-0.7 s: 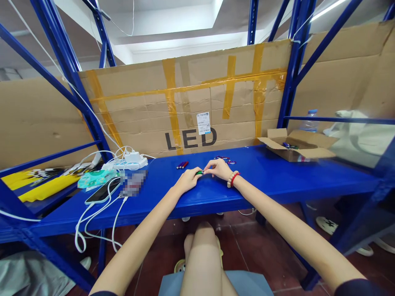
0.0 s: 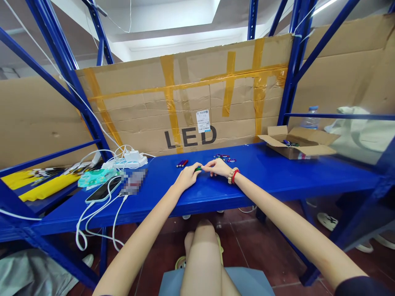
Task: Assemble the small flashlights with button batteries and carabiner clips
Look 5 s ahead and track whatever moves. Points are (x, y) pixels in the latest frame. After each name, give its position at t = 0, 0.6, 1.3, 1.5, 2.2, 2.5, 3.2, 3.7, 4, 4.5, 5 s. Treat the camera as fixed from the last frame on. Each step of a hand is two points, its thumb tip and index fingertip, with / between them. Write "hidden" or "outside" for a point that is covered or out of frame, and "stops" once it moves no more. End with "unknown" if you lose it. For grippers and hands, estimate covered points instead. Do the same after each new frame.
left hand: (200, 171)/(204, 168) (199, 169)/(203, 167) (205, 172)/(206, 172) (200, 170)/(201, 169) (197, 166)/(196, 165) (198, 168)/(197, 166) (201, 168)/(201, 170) stops
right hand: (199, 170)/(203, 172) (201, 167)/(203, 166) (203, 171)/(203, 172) (204, 166)/(203, 166) (211, 185)/(207, 180) (206, 180)/(204, 176) (205, 171)/(203, 172) (199, 166)/(199, 167) (202, 163)/(201, 164) (205, 169)/(205, 168) (206, 170)/(206, 169)

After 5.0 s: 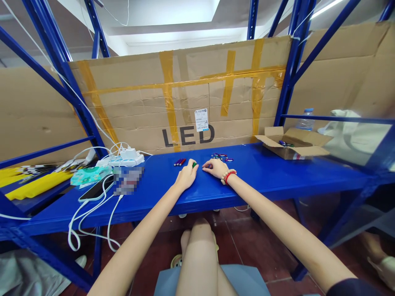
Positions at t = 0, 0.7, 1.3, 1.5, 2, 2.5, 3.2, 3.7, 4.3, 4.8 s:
left hand: (197, 165)/(197, 166) (198, 166)/(199, 167) (200, 168)/(201, 170) (200, 169)/(201, 170) (198, 168)/(200, 169) (201, 171)/(203, 172) (197, 166)/(200, 166) (198, 168)/(201, 167) (200, 169)/(204, 168) (201, 171)/(202, 172)
right hand: (203, 169)/(203, 168) (202, 169)/(200, 169) (198, 175)/(202, 170) (199, 173)/(203, 168) (200, 165)/(199, 164) (200, 169)/(200, 168) (198, 165)/(200, 163) (199, 166)/(200, 164) (199, 169)/(201, 167) (200, 170)/(202, 170)

